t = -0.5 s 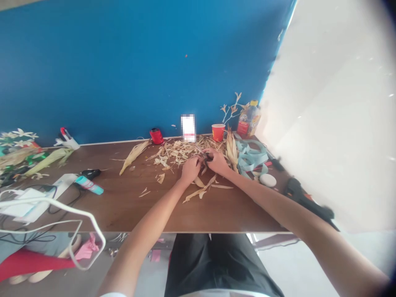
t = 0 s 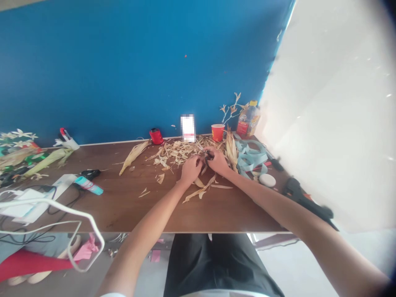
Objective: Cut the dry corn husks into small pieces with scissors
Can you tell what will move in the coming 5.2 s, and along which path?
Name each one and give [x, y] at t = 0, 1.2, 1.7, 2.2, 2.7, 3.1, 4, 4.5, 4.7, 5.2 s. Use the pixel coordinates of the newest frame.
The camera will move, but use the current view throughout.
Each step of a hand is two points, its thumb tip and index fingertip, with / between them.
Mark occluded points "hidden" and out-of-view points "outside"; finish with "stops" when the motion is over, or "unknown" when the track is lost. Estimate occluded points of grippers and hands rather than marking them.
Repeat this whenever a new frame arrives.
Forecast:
dark-handled scissors: [207, 156] [203, 156] [202, 156] [202, 158] [202, 156] [201, 158] [197, 167] stops
left hand: [201, 161]/[203, 162] [200, 161]/[204, 161] [199, 160]/[200, 161] [199, 161]/[202, 161] [199, 160]/[200, 160] [198, 161]/[201, 158] [199, 161]/[200, 158] [197, 162]/[198, 156] [197, 160]/[197, 155] [195, 157]/[192, 157]
right hand: [206, 159]/[203, 151] [208, 160]/[203, 149] [206, 162]/[202, 151] [206, 162]/[203, 153] [207, 162]/[203, 150] [207, 163]/[202, 151] [207, 165]/[196, 157] [205, 165]/[196, 159] [205, 166]/[195, 158] [205, 166]/[194, 157]

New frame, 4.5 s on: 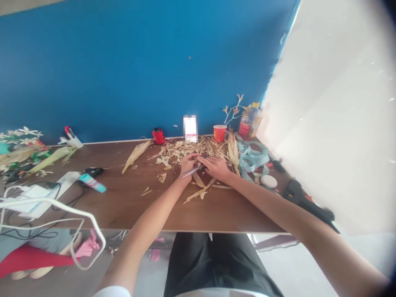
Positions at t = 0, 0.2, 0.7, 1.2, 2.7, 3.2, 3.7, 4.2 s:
dark-handled scissors: [198, 167] [198, 169] [199, 168] [199, 168] [198, 169] [205, 157] [211, 153] [210, 154]
small corn husk strip: [197, 158] [196, 157] [196, 158] [196, 158] [196, 158] [201, 157] [205, 157] [205, 158]
left hand: [199, 162]/[200, 156] [198, 160]/[199, 155] [197, 157]/[194, 157] [198, 155]/[195, 161] [198, 157]/[194, 161] [201, 156]/[199, 159] [205, 157]/[205, 160] [206, 159]/[206, 160]
right hand: [207, 165]/[198, 159] [206, 167]/[197, 158] [207, 166]/[196, 157] [207, 167]/[196, 158] [206, 167]/[196, 158] [210, 162]/[206, 145] [209, 156]/[210, 143] [210, 159]/[208, 145]

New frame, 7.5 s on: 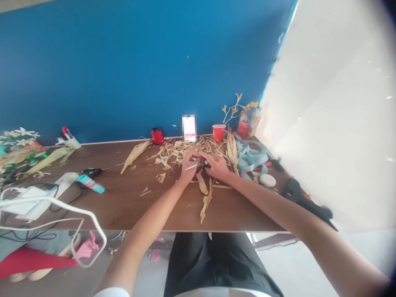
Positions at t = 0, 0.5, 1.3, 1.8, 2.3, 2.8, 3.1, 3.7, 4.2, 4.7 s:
dark-handled scissors: [200, 164] [201, 161] [203, 159] [203, 158] [204, 158] [203, 158] [204, 157] [209, 155] stops
right hand: [208, 165]/[200, 153] [208, 164]/[200, 152] [208, 165]/[201, 151] [207, 165]/[201, 151] [206, 165]/[200, 150] [207, 166]/[201, 151] [208, 164]/[202, 150] [209, 158]/[206, 147] stops

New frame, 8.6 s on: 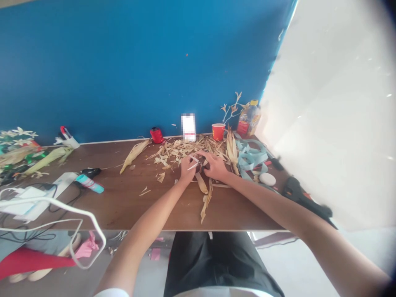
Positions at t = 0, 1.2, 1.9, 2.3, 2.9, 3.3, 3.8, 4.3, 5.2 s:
dark-handled scissors: [200, 163] [198, 163] [208, 152] [208, 152] [211, 150] [212, 152] [212, 151] [209, 153] [201, 157]
small corn husk strip: [195, 158] [193, 158] [202, 155] [201, 156] [203, 156] [204, 156] [202, 155] [200, 155] [191, 156]
left hand: [198, 156]/[197, 163] [196, 154]/[196, 162] [203, 157]/[202, 162] [201, 157]/[200, 162] [202, 159]/[203, 162] [203, 160]/[205, 164] [200, 157]/[201, 160] [201, 155]/[201, 156] [194, 152]/[194, 154]
right hand: [206, 168]/[197, 153] [204, 166]/[195, 151] [206, 157]/[205, 146] [206, 156]/[206, 147] [207, 155]/[208, 144] [207, 152]/[209, 145] [207, 151]/[209, 145] [204, 156]/[203, 148] [206, 163]/[202, 157]

